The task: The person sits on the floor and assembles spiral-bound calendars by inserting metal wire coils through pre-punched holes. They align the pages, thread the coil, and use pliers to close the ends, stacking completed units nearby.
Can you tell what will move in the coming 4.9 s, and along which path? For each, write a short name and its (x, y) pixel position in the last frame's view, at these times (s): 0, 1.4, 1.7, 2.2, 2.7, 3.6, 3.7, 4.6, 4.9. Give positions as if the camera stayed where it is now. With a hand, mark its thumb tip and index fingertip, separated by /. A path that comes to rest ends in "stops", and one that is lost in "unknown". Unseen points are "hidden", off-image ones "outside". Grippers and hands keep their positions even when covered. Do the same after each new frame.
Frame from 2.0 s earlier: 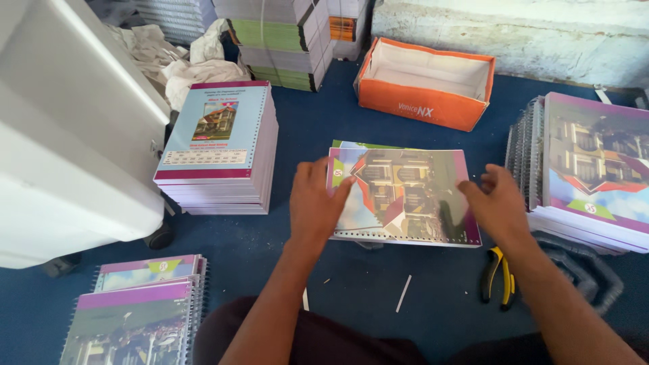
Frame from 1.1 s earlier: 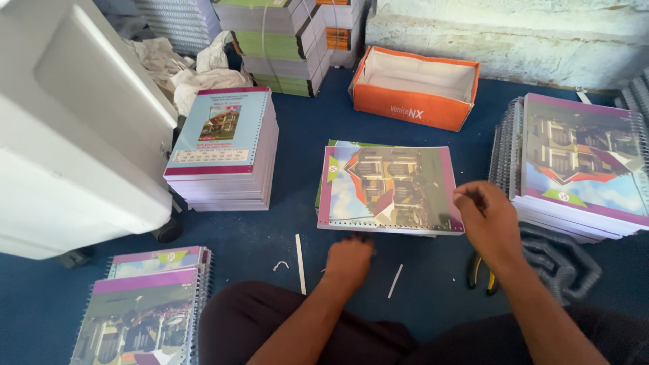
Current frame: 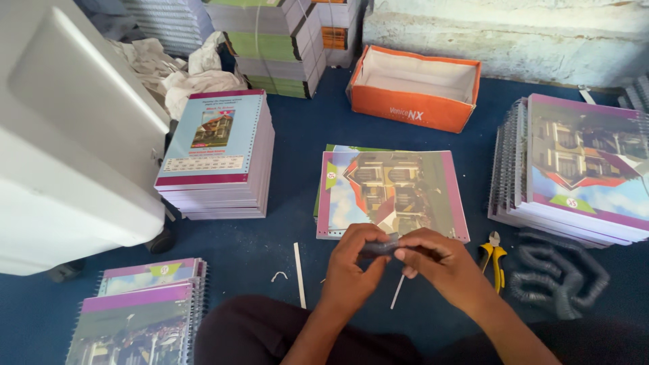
clear grey spiral binding coil: (379, 247) (380, 243) (403, 236) (396, 216) (412, 214) (405, 211) (394, 212) (379, 252) (407, 237)
left hand: (389, 258)/(384, 238) (365, 255)/(362, 245) (351, 244)/(360, 243) (277, 217)/(282, 219) (219, 222)/(224, 222) (376, 240)/(377, 234) (373, 237)/(373, 231) (397, 261)/(389, 239) (386, 250)/(373, 239)
right hand: (402, 255)/(396, 248) (446, 218)/(451, 233) (471, 211)/(466, 219) (562, 197)/(563, 205) (637, 197)/(636, 203) (464, 207)/(466, 210) (453, 221)/(457, 222) (418, 238)/(413, 233) (466, 216)/(458, 216)

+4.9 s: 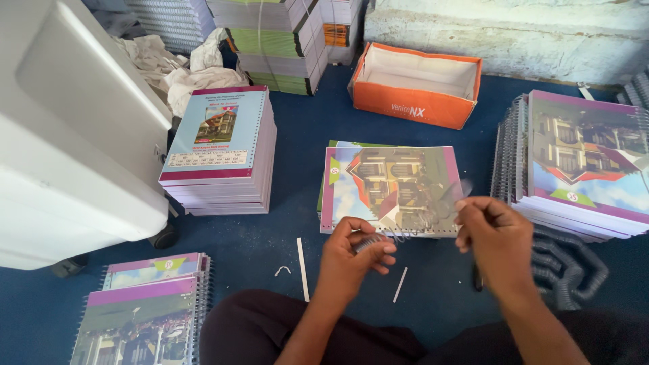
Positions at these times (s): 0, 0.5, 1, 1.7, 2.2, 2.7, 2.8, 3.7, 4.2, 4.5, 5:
clear grey spiral binding coil: (408, 229) (428, 233) (417, 213) (414, 189) (428, 196) (416, 202) (410, 201) (401, 233) (405, 221) (409, 219) (413, 193)
left hand: (387, 243)/(374, 231) (372, 247)/(373, 253) (317, 210)/(321, 220) (206, 202)/(207, 202) (358, 208)/(365, 217) (391, 234)/(396, 230) (390, 234)/(395, 230) (406, 248)/(405, 235) (393, 236)/(381, 230) (388, 235)/(386, 235) (290, 196)/(296, 198)
right hand: (466, 208)/(458, 208) (484, 198)/(476, 198) (503, 191)/(495, 195) (628, 187)/(623, 190) (494, 184)/(487, 186) (458, 197)/(457, 189) (442, 209)/(441, 203) (413, 239)/(411, 228) (415, 234)/(416, 227) (430, 226)/(426, 224) (522, 190)/(515, 192)

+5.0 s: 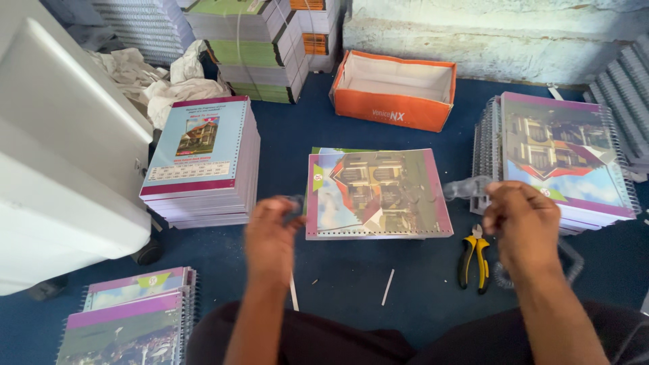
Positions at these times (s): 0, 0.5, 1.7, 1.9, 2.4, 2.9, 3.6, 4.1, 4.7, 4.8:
clear grey spiral binding coil: (396, 197) (391, 198) (388, 219) (383, 219) (357, 210) (301, 225) (296, 244) (317, 261) (307, 261) (307, 260)
left hand: (275, 205)/(281, 206) (168, 219)/(177, 223) (339, 228)/(348, 238) (331, 215)/(342, 238) (359, 222)/(357, 201) (288, 240)/(306, 212) (317, 252)/(310, 228) (335, 272)/(337, 246) (337, 269)/(342, 251) (338, 270)/(344, 250)
right hand: (498, 189)/(492, 191) (602, 180)/(601, 186) (425, 203)/(421, 202) (400, 223)/(398, 218) (347, 270)/(343, 251) (340, 274)/(335, 266) (338, 274)/(336, 266) (350, 260)/(346, 265) (359, 254)/(353, 263) (359, 253)/(354, 262)

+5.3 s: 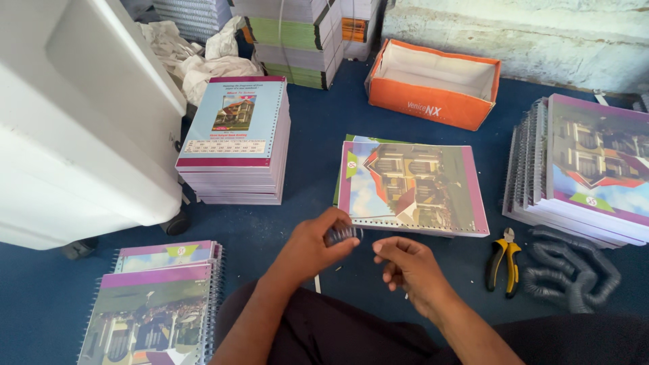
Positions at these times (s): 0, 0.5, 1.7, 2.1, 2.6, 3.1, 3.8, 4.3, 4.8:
clear grey spiral binding coil: (337, 236) (307, 240) (310, 243) (305, 252) (303, 253) (303, 253) (304, 252) stops
left hand: (357, 241)/(347, 221) (328, 222)/(330, 220) (334, 217)/(333, 228) (334, 214)/(336, 222) (335, 214)/(335, 225) (336, 212)/(335, 223) (338, 216)/(339, 224) (331, 217)/(330, 214) (336, 209)/(333, 220)
right hand: (378, 245)/(377, 253) (364, 259)/(362, 261) (342, 231)/(339, 240) (344, 224)/(332, 232) (343, 224)/(329, 231) (345, 220)/(328, 235) (346, 211)/(335, 242) (349, 231)/(343, 250) (354, 231)/(344, 235)

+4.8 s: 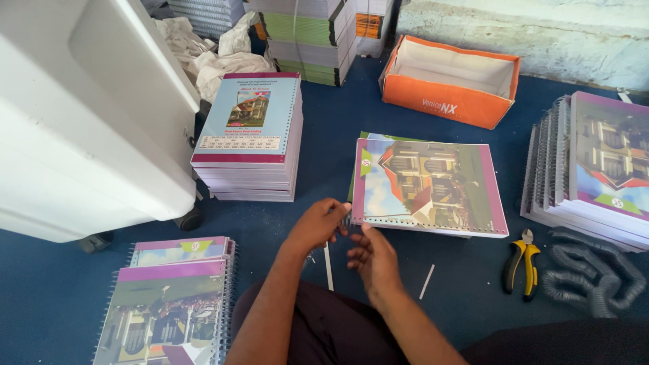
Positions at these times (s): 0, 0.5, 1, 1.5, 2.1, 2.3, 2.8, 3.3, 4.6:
clear grey spiral binding coil: (318, 244) (326, 240) (312, 248) (316, 246) (313, 245) (314, 245) (313, 248) (328, 232) (328, 232)
left hand: (350, 205)/(346, 217) (353, 207)/(350, 220) (344, 223)/(340, 222) (346, 209)/(345, 224) (348, 225)/(346, 222) (348, 217)/(345, 228) (352, 220)/(345, 217) (349, 233)/(345, 219) (350, 205)/(344, 218)
right hand: (368, 228)/(357, 232) (371, 220)/(364, 228) (374, 222)/(356, 230) (354, 231)/(349, 232) (358, 227)/(358, 233) (359, 223)/(357, 230) (360, 219)/(351, 231) (361, 214)/(350, 234) (352, 219)/(354, 214)

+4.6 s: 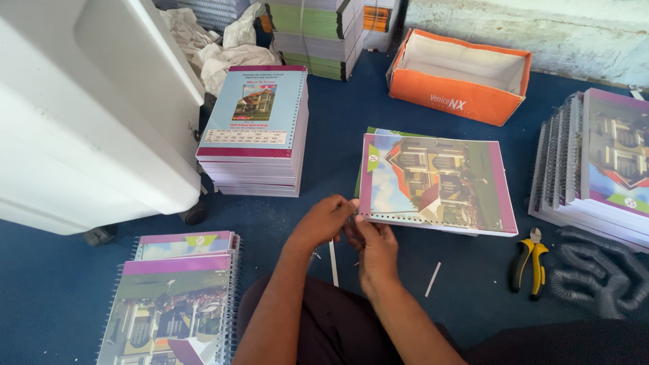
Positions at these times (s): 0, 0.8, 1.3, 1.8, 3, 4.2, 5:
left hand: (358, 202)/(351, 214) (349, 216)/(348, 201) (353, 216)/(350, 206) (357, 223)/(351, 202) (357, 228)/(347, 201) (355, 230)/(346, 200) (359, 223)/(350, 200)

